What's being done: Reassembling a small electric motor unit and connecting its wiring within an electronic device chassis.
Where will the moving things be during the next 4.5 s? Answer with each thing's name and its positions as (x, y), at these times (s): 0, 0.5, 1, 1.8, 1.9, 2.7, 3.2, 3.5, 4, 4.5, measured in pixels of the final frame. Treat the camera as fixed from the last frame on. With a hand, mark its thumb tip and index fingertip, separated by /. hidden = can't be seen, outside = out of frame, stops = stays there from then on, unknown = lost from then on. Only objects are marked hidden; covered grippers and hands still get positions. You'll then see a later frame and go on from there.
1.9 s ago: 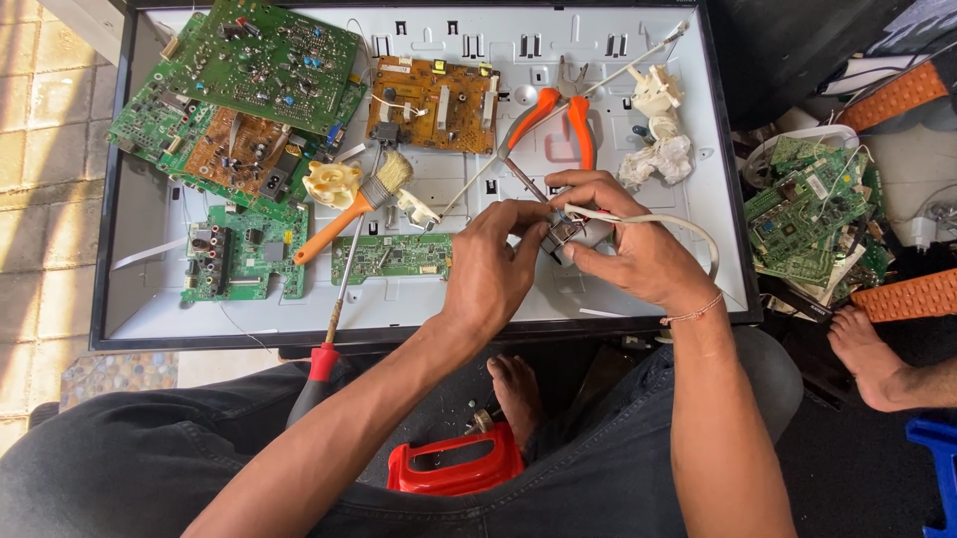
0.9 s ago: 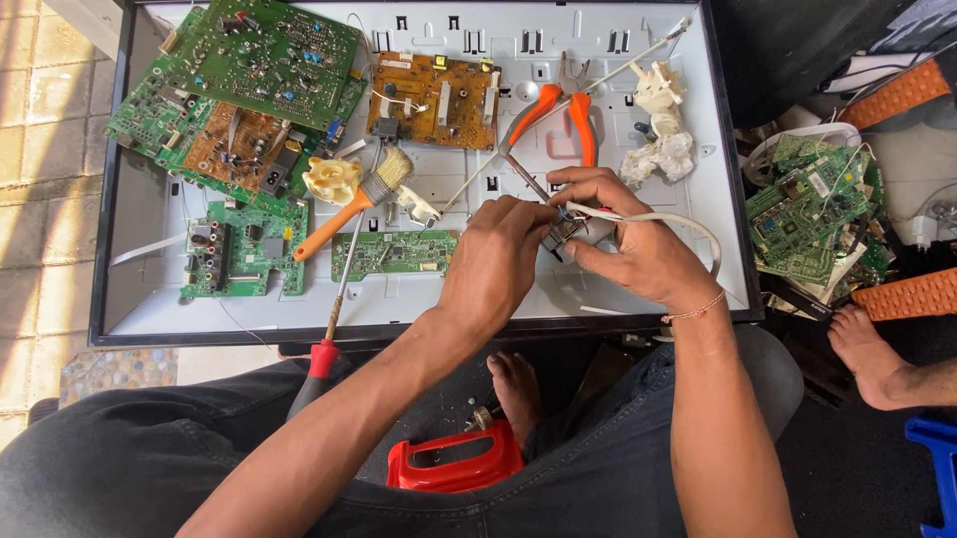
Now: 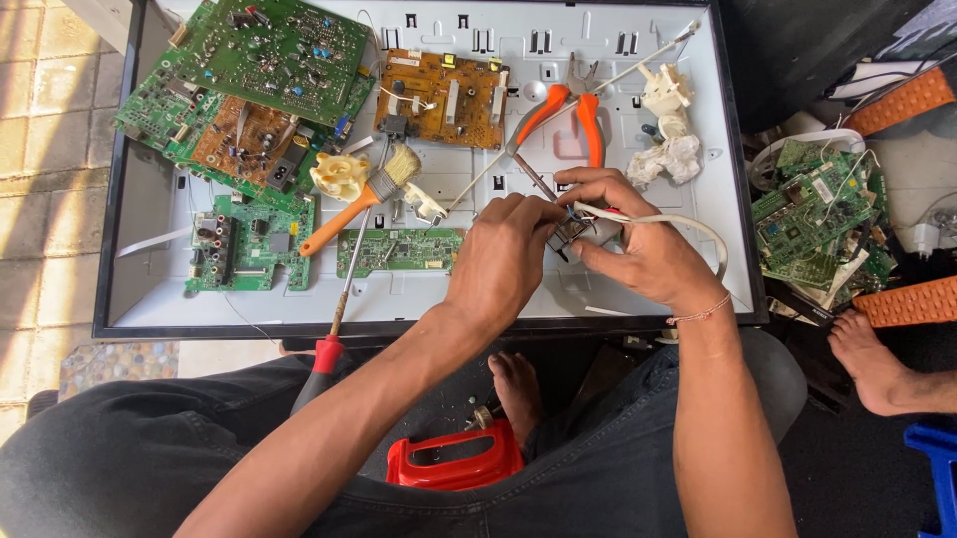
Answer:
left hand: (547, 228)/(561, 218) (546, 228)/(555, 221) (549, 228)/(556, 222) (549, 219)/(541, 231) (546, 221)/(542, 230) (541, 225)/(546, 219) (541, 227)/(554, 221) (542, 223)/(543, 229) stops

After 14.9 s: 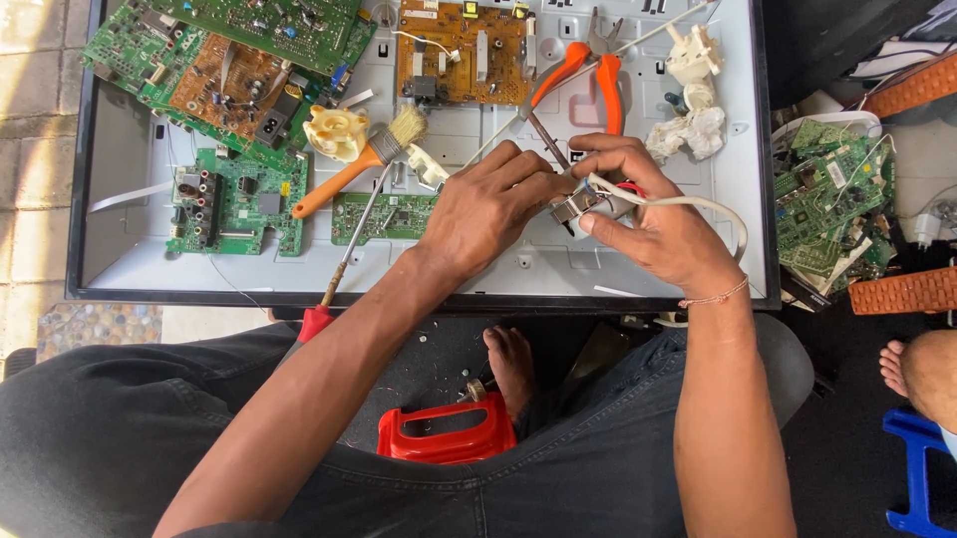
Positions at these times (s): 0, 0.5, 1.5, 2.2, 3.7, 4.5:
small silver electric motor with shaft and white cable: (595, 196) (592, 193) (601, 181) (595, 182) (587, 178) (589, 176)
left hand: (560, 189)/(563, 189) (562, 187)/(559, 186) (529, 194)/(568, 188) (521, 200)/(564, 185) (537, 192)/(563, 172) (533, 192)/(559, 163)

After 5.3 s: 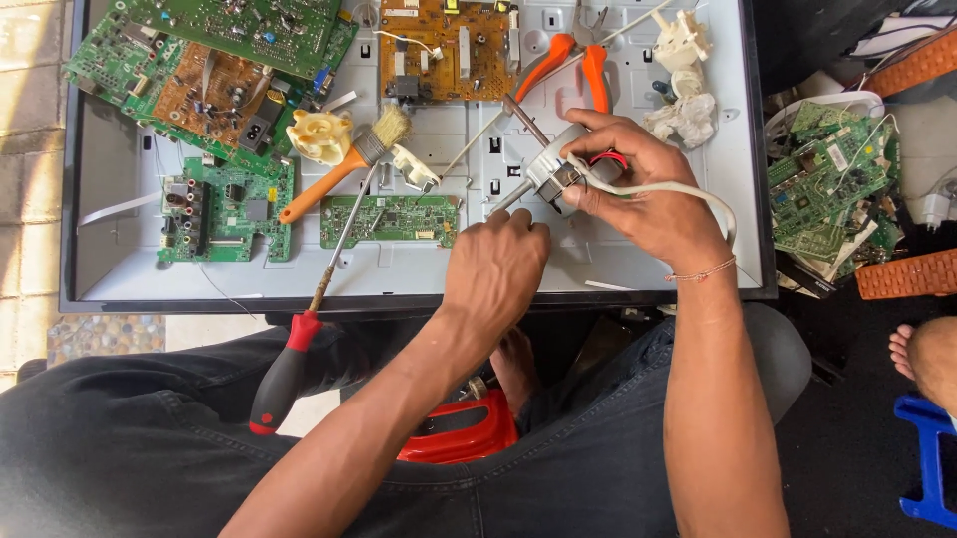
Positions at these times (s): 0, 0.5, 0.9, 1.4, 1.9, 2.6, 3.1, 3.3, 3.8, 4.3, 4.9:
left hand: (522, 240)/(527, 247) (531, 179)/(540, 174) (540, 176)/(545, 166) (538, 175)/(547, 171) (536, 173)/(544, 173) (548, 174)/(549, 166) (543, 176)/(551, 167) (543, 166)/(551, 168) stops

